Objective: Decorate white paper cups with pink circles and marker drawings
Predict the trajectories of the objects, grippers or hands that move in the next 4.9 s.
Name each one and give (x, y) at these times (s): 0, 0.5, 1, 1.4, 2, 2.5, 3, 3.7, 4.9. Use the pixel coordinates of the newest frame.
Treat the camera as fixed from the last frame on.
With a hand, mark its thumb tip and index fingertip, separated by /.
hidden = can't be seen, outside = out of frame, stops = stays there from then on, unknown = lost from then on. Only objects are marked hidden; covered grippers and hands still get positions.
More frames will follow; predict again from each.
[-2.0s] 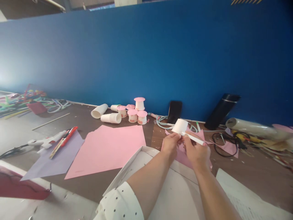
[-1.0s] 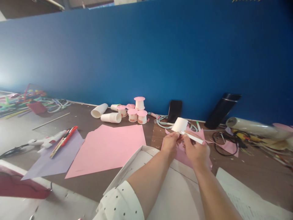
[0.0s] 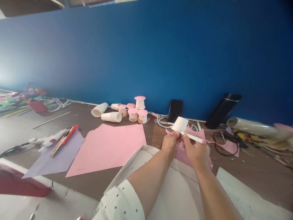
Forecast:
white marker with pink end: (193, 137) (193, 137) (199, 138) (196, 137) (196, 137) (197, 137) (197, 137) (197, 137) (200, 138)
right hand: (186, 135)/(184, 133) (185, 135)/(184, 133) (190, 133)/(189, 130) (189, 134)/(187, 131) (189, 134)/(188, 131) (189, 134)/(188, 131) (189, 133)/(188, 130) (189, 134)/(189, 131) (191, 133)/(190, 130)

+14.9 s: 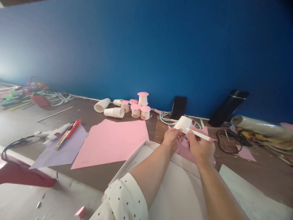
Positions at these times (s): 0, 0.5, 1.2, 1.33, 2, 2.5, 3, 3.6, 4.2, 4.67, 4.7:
white paper cup: (184, 123) (183, 124) (183, 124) (183, 124) (183, 124) (182, 124) (182, 124) (181, 123) (182, 123) (177, 120) (177, 120)
left hand: (183, 128)/(180, 127) (182, 129)/(180, 127) (182, 129)/(179, 127) (181, 129)/(179, 127) (182, 129)/(179, 127) (181, 129)/(179, 127) (181, 128)/(179, 127) (181, 128)/(178, 127) (182, 128)/(178, 127) (178, 126)/(176, 123) (178, 126)/(175, 123)
right hand: (191, 132)/(191, 128) (191, 132)/(191, 129) (191, 132)/(191, 128) (191, 131)/(191, 128) (190, 132)/(190, 129) (190, 132)/(188, 130) (189, 132)/(187, 131) (188, 132)/(185, 134) (188, 133)/(185, 135) (192, 130)/(191, 127) (192, 130)/(191, 127)

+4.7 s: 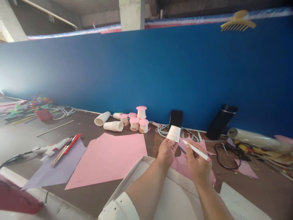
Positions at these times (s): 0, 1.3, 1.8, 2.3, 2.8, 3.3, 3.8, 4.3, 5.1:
white marker with pink end: (196, 150) (190, 149) stops
left hand: (175, 140)/(173, 137) (177, 140)/(175, 138) (178, 141)/(177, 138) (179, 141)/(178, 138) (180, 141)/(179, 138) (181, 141)/(180, 138) (177, 140)/(177, 139) stops

